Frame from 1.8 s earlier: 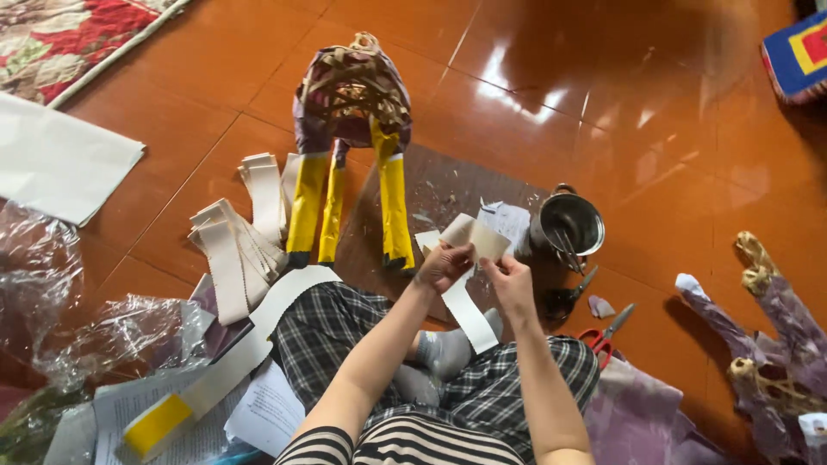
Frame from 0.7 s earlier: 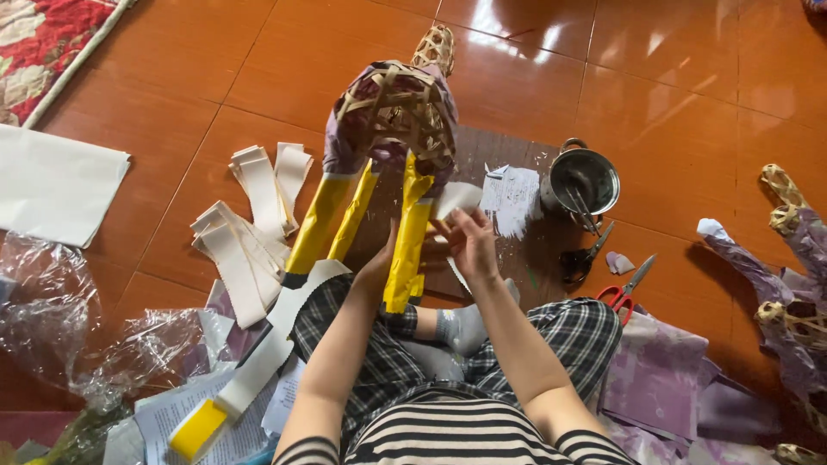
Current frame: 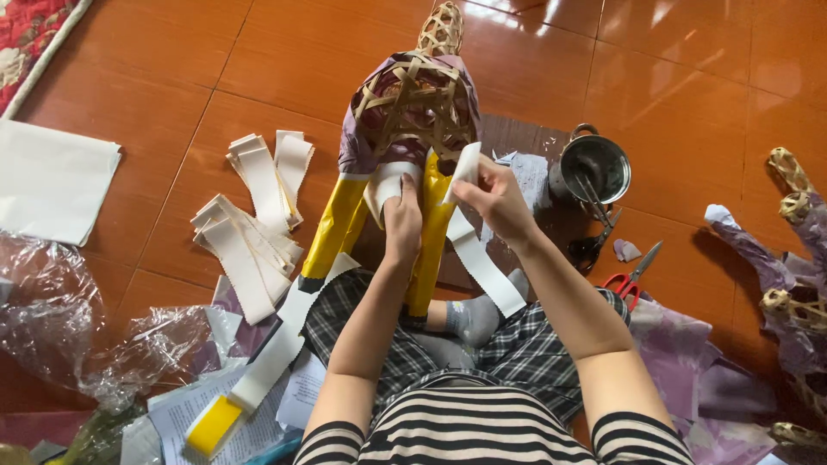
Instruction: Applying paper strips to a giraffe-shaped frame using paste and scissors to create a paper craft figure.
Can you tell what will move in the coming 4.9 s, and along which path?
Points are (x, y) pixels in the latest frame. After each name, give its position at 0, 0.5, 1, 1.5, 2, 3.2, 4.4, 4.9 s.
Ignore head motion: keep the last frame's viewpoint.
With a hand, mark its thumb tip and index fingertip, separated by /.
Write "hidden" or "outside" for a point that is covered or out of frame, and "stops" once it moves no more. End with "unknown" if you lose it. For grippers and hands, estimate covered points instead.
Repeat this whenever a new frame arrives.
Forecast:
bamboo giraffe frame with yellow legs: (404, 142) (408, 141) (414, 137) (401, 136) (396, 128) (381, 124) (375, 132) (343, 134)
white and yellow paper strip: (420, 174) (415, 176) (402, 180) (424, 169) (445, 154) (431, 151) (421, 156) (397, 141)
left hand: (407, 169)/(420, 189) (415, 164)/(430, 200) (402, 170)/(420, 186) (450, 184)/(453, 189) (453, 193)/(463, 149) (445, 182)/(433, 134) (437, 261)/(397, 212) (382, 241)/(368, 221)
right hand: (453, 190)/(456, 194) (425, 182)/(431, 191) (433, 197)/(436, 195) (469, 194)/(457, 178) (462, 151)/(458, 153) (447, 111)/(449, 114) (405, 149)/(467, 100) (473, 245)/(479, 220)

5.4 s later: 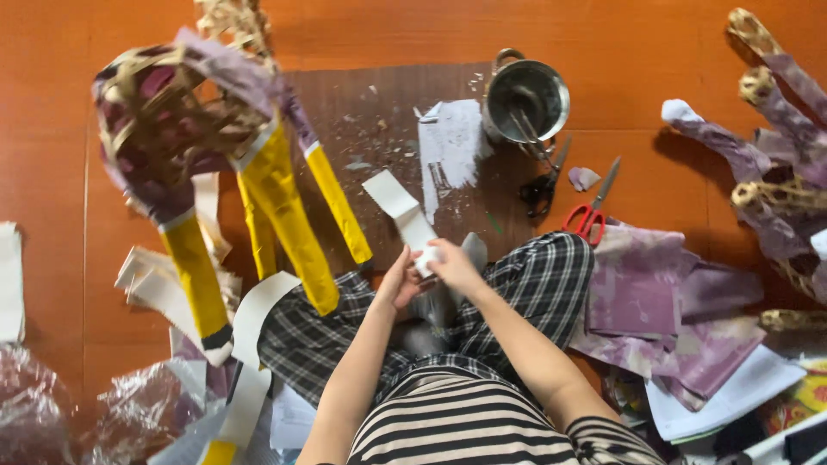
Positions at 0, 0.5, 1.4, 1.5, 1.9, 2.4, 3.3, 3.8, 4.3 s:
white and yellow paper strip: (404, 220) (413, 221) (368, 234) (369, 234) (366, 222) (362, 212) (364, 209) (362, 274) outside
paste brush stick: (527, 133) (541, 115) (386, 206) (374, 187) (383, 232) (382, 195) (521, 148) (520, 138) (520, 138)
left hand: (411, 246)/(425, 252) (417, 272)/(400, 251) (404, 284)/(381, 265) (404, 282)/(386, 267) (405, 262)/(401, 255) (391, 239)/(396, 237) (390, 219)/(389, 215) (407, 218)/(386, 186) (127, 346)/(131, 350)
right hand: (425, 266)/(424, 243) (546, 133)/(544, 125) (425, 235)/(411, 213) (414, 217)/(401, 195) (422, 261)/(412, 239) (415, 230)/(407, 206) (535, 185)/(539, 177) (412, 226)/(416, 229) (350, 362)/(358, 362)

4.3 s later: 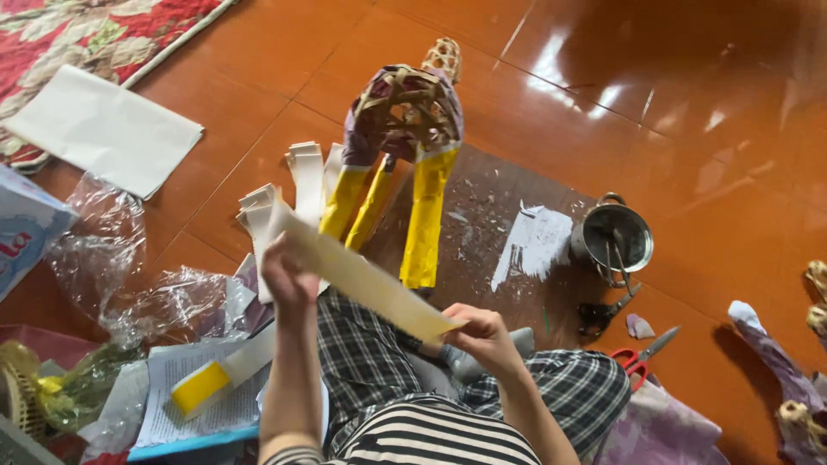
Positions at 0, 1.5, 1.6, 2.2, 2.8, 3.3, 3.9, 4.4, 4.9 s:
bamboo giraffe frame with yellow legs: (401, 142) (401, 142) (401, 142) (401, 142) (401, 142) (401, 142) (437, 122) (422, 134) (413, 147)
white and yellow paper strip: (359, 275) (409, 166) (410, 167) (423, 173) (400, 136) (394, 128) (400, 145) (384, 152) (377, 154)
left hand: (294, 234)/(295, 238) (392, 162)/(394, 159) (395, 163)/(395, 160) (401, 166)/(400, 165) (387, 130)/(389, 129) (386, 118)/(391, 121) (385, 127)/(394, 114) (360, 145)/(360, 135) (373, 246)/(349, 209)
right hand: (439, 334)/(444, 339) (436, 163)/(439, 168) (435, 164)/(438, 167) (450, 172)/(445, 179) (423, 141)/(418, 131) (418, 150)/(429, 110) (418, 151)/(424, 112) (405, 145)/(422, 100) (448, 213)/(456, 189)

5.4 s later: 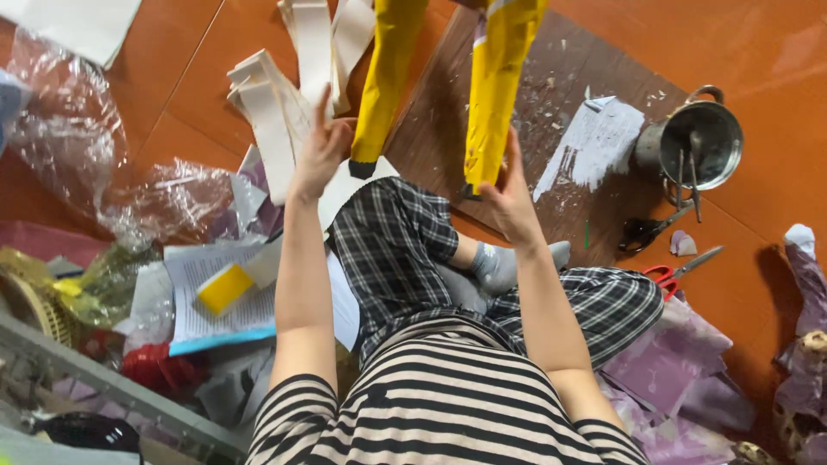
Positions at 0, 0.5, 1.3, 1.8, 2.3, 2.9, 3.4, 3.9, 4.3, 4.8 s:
bamboo giraffe frame with yellow legs: (446, 45) (457, 26) stops
long curled white and yellow paper strip: (252, 274) (285, 257) (249, 267) (240, 262) (244, 250) stops
folded serrated paper strips: hidden hidden (274, 132) (274, 132) (272, 132) (384, 229) (396, 232) (415, 251) (442, 261) (507, 256)
red-handled scissors: (675, 274) (675, 274) (675, 274) (675, 274) (675, 274) (675, 274) (675, 274) (675, 274) (688, 276) (686, 287)
left hand: (347, 127)/(327, 94) (318, 225)/(314, 202) (285, 188)/(263, 175) (304, 185)/(290, 176) (288, 166)/(277, 159) (352, 273)/(354, 263) (391, 289)/(374, 272) (409, 216)/(395, 191) (468, 239)/(463, 207) (529, 246)/(524, 187)
right hand: (476, 184)/(512, 127) (494, 228)/(509, 202) (489, 230)/(487, 219) (473, 231)/(470, 220) (457, 247)/(453, 239) (381, 292)/(377, 286) (409, 263)/(405, 256) (460, 289)/(455, 265) (663, 272)/(670, 271) (655, 285)/(701, 284)

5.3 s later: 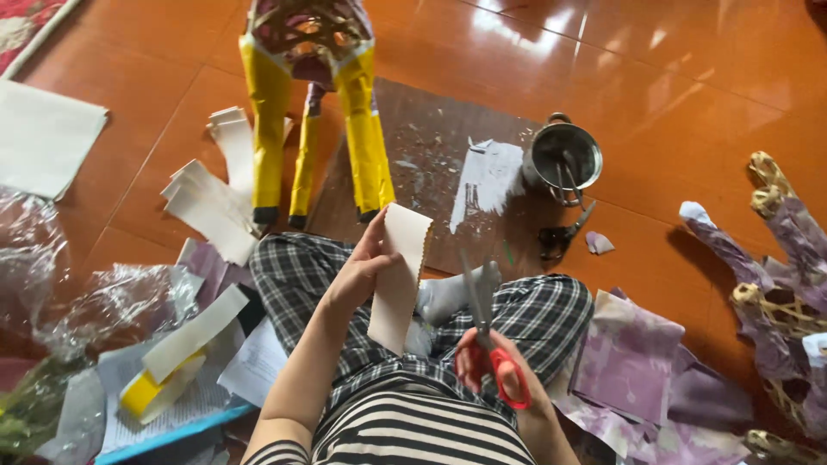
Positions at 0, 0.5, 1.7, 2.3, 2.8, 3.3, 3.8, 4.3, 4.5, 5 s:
folded serrated paper strips: (399, 275) (394, 291) (405, 301) (400, 296) (418, 237) (352, 217) (349, 241) (352, 266) (351, 278) (374, 282)
red-handled scissors: (486, 338) (461, 266) (449, 268) (454, 257) (466, 222) (420, 243) (449, 276) (446, 308) (446, 311) (472, 285)
left hand: (397, 257)/(385, 205) (395, 289)/(386, 234) (405, 284)/(403, 266) (404, 271)/(400, 261) (431, 250)/(408, 204) (300, 167)/(330, 143) (352, 189)/(349, 173) (374, 228)/(383, 214) (383, 259)/(403, 264) (415, 267)/(411, 287)
right hand: (502, 369)/(460, 337) (427, 281)/(447, 255) (421, 284)/(431, 260) (421, 274)/(436, 250) (430, 245)/(444, 225) (398, 275)/(411, 245) (439, 307)/(427, 285) (462, 349)/(420, 328) (480, 335)/(419, 331) (446, 301)/(446, 278)

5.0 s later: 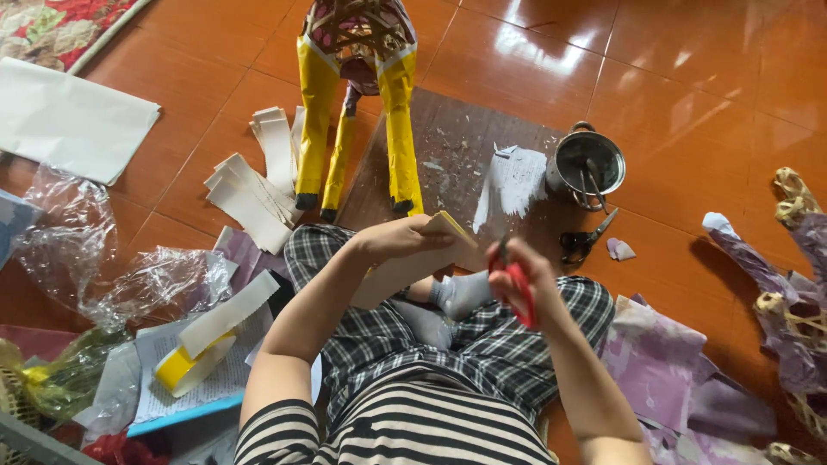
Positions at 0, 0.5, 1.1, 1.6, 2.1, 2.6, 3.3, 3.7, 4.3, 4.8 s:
paste brush stick: (594, 185) (594, 185) (594, 185) (594, 185) (594, 185) (594, 185) (594, 185) (594, 185) (572, 192) (462, 195)
folded serrated paper strips: (413, 261) (479, 238) (457, 246) (427, 246) (432, 270) (421, 279) (489, 214) (490, 225) (478, 220) (455, 227)
red-handled scissors: (509, 269) (568, 220) (434, 340) (507, 309) (501, 298) (530, 243) (558, 249) stops
left hand: (458, 245)/(452, 265) (431, 263)/(443, 256) (481, 210)/(480, 211) (458, 215)/(453, 217) (468, 265)/(458, 276) (454, 249)/(455, 253) (467, 240)/(467, 219) (469, 237)/(462, 235) (454, 230)/(454, 234) (440, 238)/(436, 244)
right hand: (485, 279)/(484, 261) (527, 218)/(550, 204) (447, 332)/(439, 321) (528, 336)/(483, 314) (527, 313)/(480, 304) (527, 245)/(534, 242) (507, 194)/(501, 198) (596, 213)/(614, 190) (580, 221)/(578, 213) (471, 236)/(473, 216)

